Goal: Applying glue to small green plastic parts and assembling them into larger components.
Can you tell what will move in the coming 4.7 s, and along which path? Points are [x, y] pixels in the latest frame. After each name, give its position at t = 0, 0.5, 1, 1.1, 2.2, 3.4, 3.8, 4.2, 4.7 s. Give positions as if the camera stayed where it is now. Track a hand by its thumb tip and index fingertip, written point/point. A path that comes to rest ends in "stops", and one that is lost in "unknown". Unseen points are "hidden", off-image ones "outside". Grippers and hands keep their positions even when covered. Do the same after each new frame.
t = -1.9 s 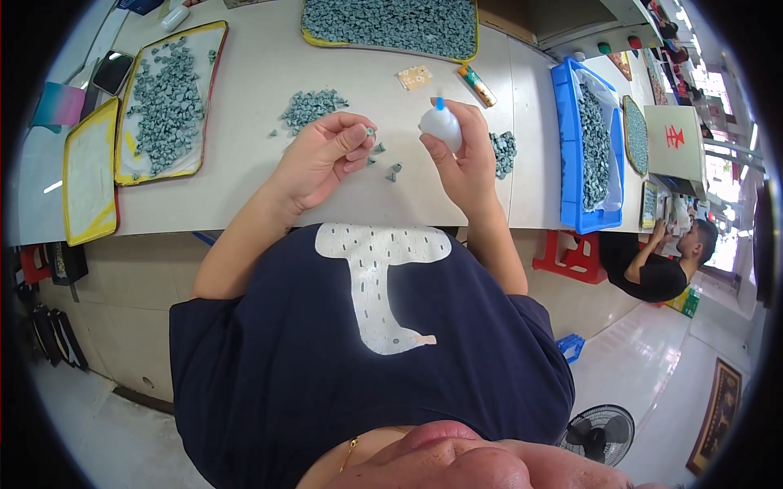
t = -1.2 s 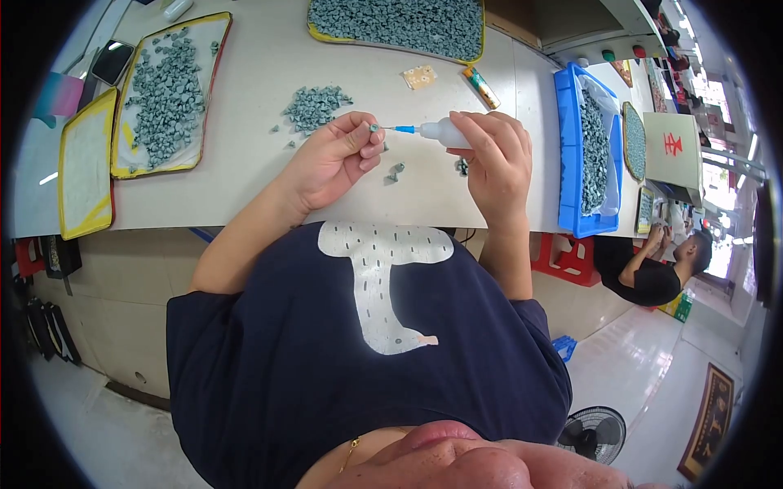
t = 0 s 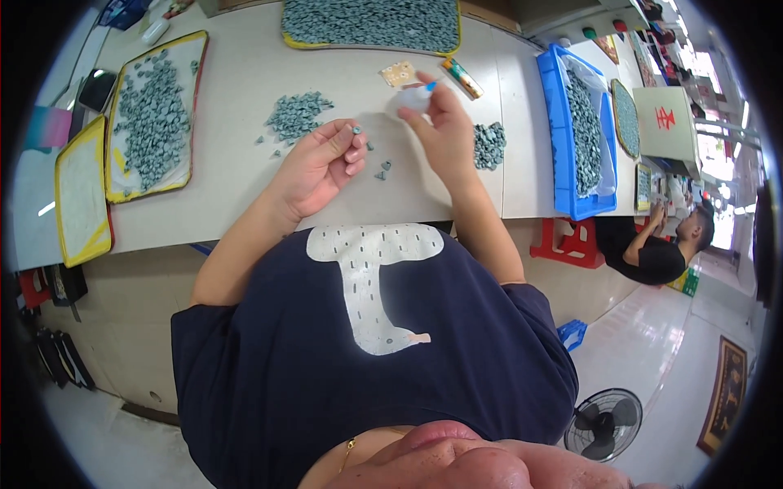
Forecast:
small green plastic part: [356, 130] [358, 129] [350, 125] [351, 128] [357, 125] [368, 140] [372, 142] [374, 174] [374, 174]
small dark green plastic part: hidden hidden hidden [440, 120] [361, 124] [374, 139] [378, 141] [375, 176] [375, 176]
left hand: [346, 126]/[358, 131] [351, 124]/[362, 127] [333, 120]/[345, 125] [332, 123]/[346, 128] [330, 124]/[347, 124] [342, 153]/[338, 144] [357, 161]/[359, 150] [344, 161]/[347, 152] [339, 138]/[341, 129]
right hand: [407, 111]/[420, 75] [461, 123]/[460, 108] [446, 123]/[443, 112] [436, 124]/[431, 111] [358, 135]/[353, 118] [363, 156]/[357, 136] [377, 160]/[370, 142] [407, 148]/[404, 136] [394, 124]/[407, 102]

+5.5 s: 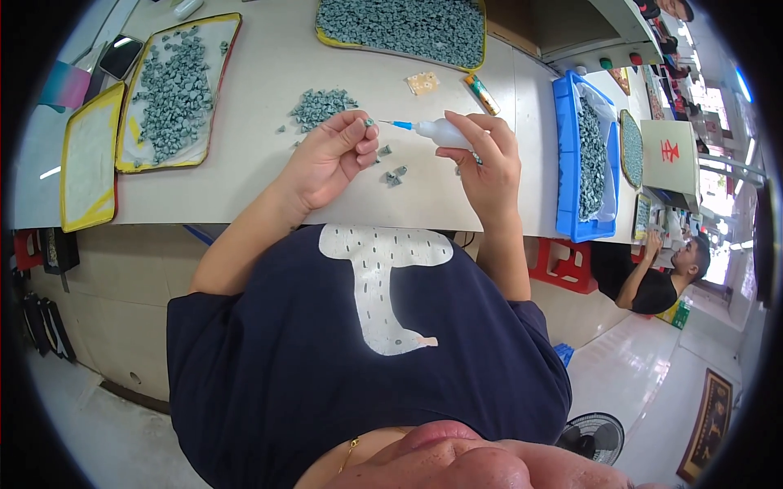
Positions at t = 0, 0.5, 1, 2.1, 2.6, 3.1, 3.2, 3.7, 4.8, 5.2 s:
white glue bottle with blue nozzle: [445, 132] [434, 131] [439, 133] [423, 121] stops
small green plastic part: [368, 122] [358, 123] [361, 127] [402, 137] [385, 135] [376, 133] [375, 134] [374, 135] [366, 126] [362, 124]
small dark green plastic part: hidden hidden hidden hidden hidden [429, 136] [426, 136] [407, 136] [370, 124] [366, 123]
left hand: [356, 121]/[367, 120] [350, 120]/[358, 121] [353, 124]/[361, 125] [396, 133]/[405, 137] [378, 131]/[387, 134] [369, 131]/[377, 130] [368, 131]/[376, 131] [366, 132]/[373, 135] [353, 123]/[361, 124] [349, 121]/[357, 122]
right hand: [441, 147]/[451, 115] [430, 140]/[427, 112] [434, 143]/[435, 115] [487, 153]/[484, 147] [465, 153]/[465, 147] [429, 141]/[424, 126] [424, 141]/[420, 126] [405, 140]/[404, 124] [379, 133]/[377, 125] [373, 133]/[374, 127]

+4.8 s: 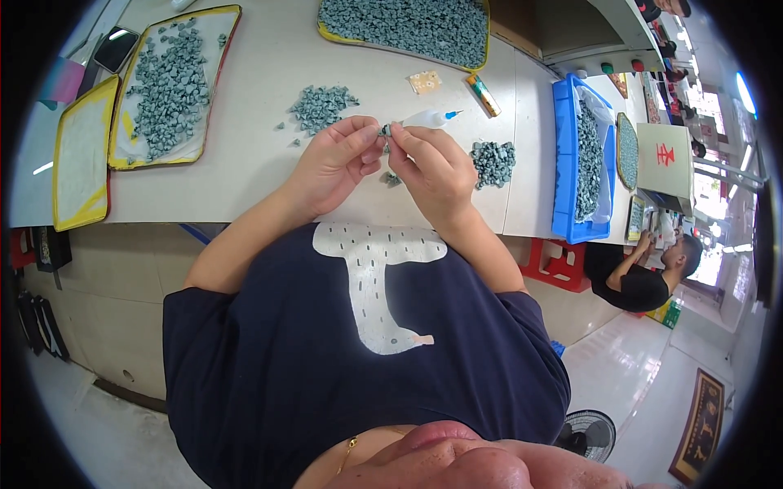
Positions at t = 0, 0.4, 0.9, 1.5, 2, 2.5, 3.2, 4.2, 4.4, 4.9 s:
white glue bottle with blue nozzle: [426, 120] [426, 120] [426, 120] [426, 120] [426, 120] [426, 120] [426, 120] [426, 120] [426, 120] [451, 138]
small green plastic part: [382, 131] [378, 129] [377, 132] [398, 144] [409, 148] [401, 144] stops
small dark green plastic part: [387, 130] [382, 129] [382, 131] [402, 144] [413, 148] [408, 148] [407, 148] stops
left hand: [368, 127]/[377, 128] [365, 125]/[372, 126] [365, 131]/[371, 127] [391, 153]/[400, 145] [409, 159]/[416, 152] [409, 158]/[409, 154] [408, 156]/[405, 161] [357, 138]/[354, 134] [347, 140]/[346, 131] [392, 156]/[395, 146]
right hand: [396, 139]/[396, 131] [389, 138]/[392, 133] [388, 138]/[391, 137] [408, 155]/[413, 142] [422, 163]/[430, 154] [426, 165]/[430, 141] [424, 162]/[420, 142] [465, 147]/[464, 135] [456, 137]/[463, 115] [458, 146]/[470, 116]

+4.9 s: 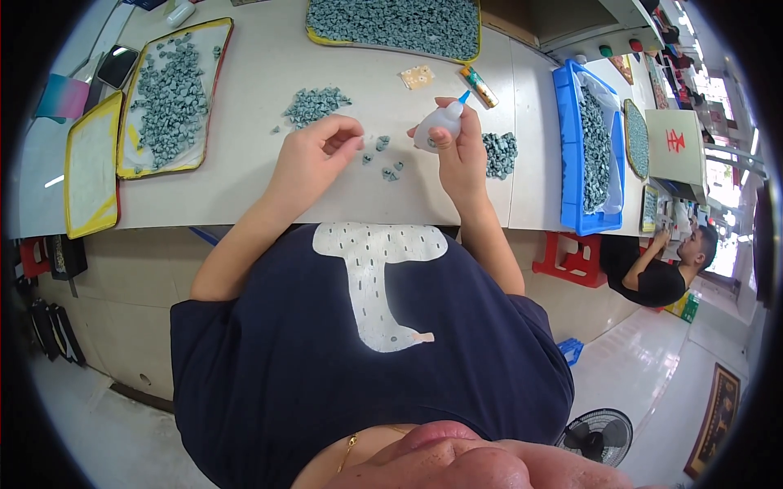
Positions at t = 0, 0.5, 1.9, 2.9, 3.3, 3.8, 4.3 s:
white glue bottle with blue nozzle: [438, 127] [442, 135] [444, 116] [415, 110] stops
small green plastic part: hidden [364, 132] [345, 140] [369, 146] [365, 145] [365, 148] [357, 147]
left hand: [357, 144]/[359, 134] [357, 132]/[370, 124] [339, 138]/[337, 132] [361, 146]/[361, 136] [358, 142]/[357, 134] [359, 147]/[358, 136] [349, 147]/[352, 135]
right hand: [425, 128]/[440, 97] [422, 147]/[435, 111] [426, 124]/[431, 98] [463, 150]/[462, 142] [460, 148]/[458, 141] [460, 156]/[455, 145] [380, 161]/[378, 148]

